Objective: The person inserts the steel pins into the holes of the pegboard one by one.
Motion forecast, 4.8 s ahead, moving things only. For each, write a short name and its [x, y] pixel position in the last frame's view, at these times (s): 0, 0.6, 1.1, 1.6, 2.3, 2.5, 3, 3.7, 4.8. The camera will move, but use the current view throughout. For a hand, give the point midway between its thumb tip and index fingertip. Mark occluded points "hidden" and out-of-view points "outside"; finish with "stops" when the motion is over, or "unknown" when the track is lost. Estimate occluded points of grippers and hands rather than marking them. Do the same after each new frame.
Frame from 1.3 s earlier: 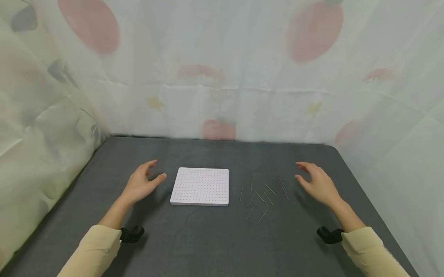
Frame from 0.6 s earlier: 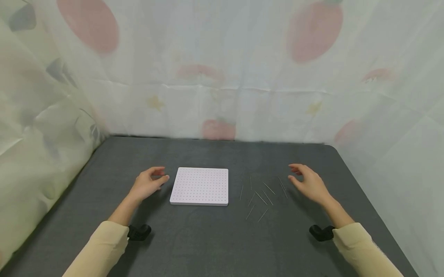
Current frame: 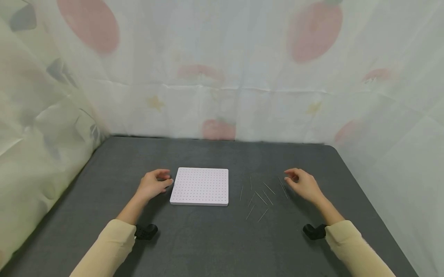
thin steel pin: [281, 184] [281, 184] [281, 183] [280, 183] [281, 181] [280, 179] [279, 179] [278, 180] [269, 172]
right hand: [282, 177] [280, 182] [279, 183] [278, 183] [279, 182] [279, 181] [278, 181] [278, 181] [266, 174]

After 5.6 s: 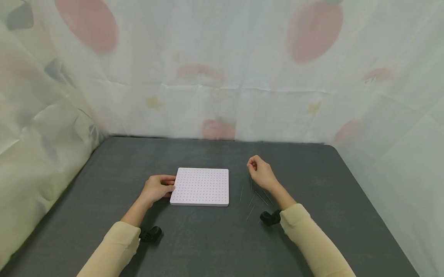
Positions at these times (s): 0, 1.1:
thin steel pin: [247, 165] [213, 164]
right hand: [244, 166] [208, 164]

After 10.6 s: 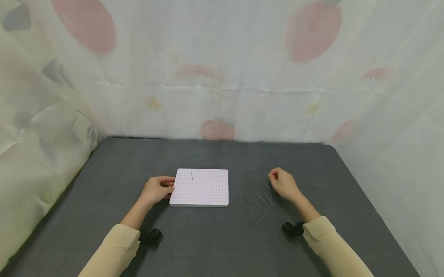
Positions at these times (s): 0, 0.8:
thin steel pin: [268, 176] [236, 171]
right hand: [265, 177] [233, 171]

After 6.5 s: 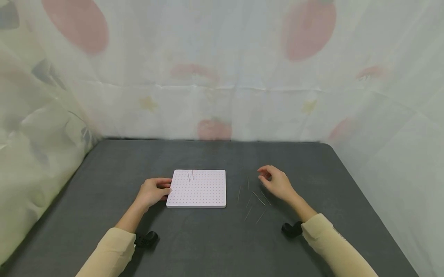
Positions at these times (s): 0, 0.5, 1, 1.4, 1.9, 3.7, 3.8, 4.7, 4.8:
thin steel pin: [266, 189] [266, 189] [266, 187] [265, 187] [264, 187] [257, 180] [254, 179] [235, 173] hidden
right hand: [254, 176] [260, 185] [262, 188] [262, 188] [262, 188] [254, 180] [251, 178] [232, 172] unknown

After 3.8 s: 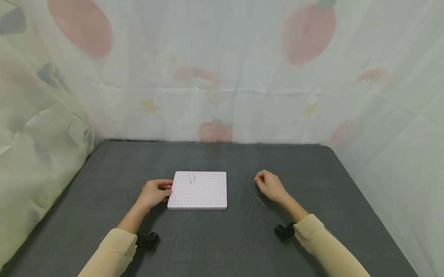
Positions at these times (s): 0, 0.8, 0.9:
thin steel pin: [255, 181] [236, 174] hidden
right hand: [251, 180] [233, 174] unknown

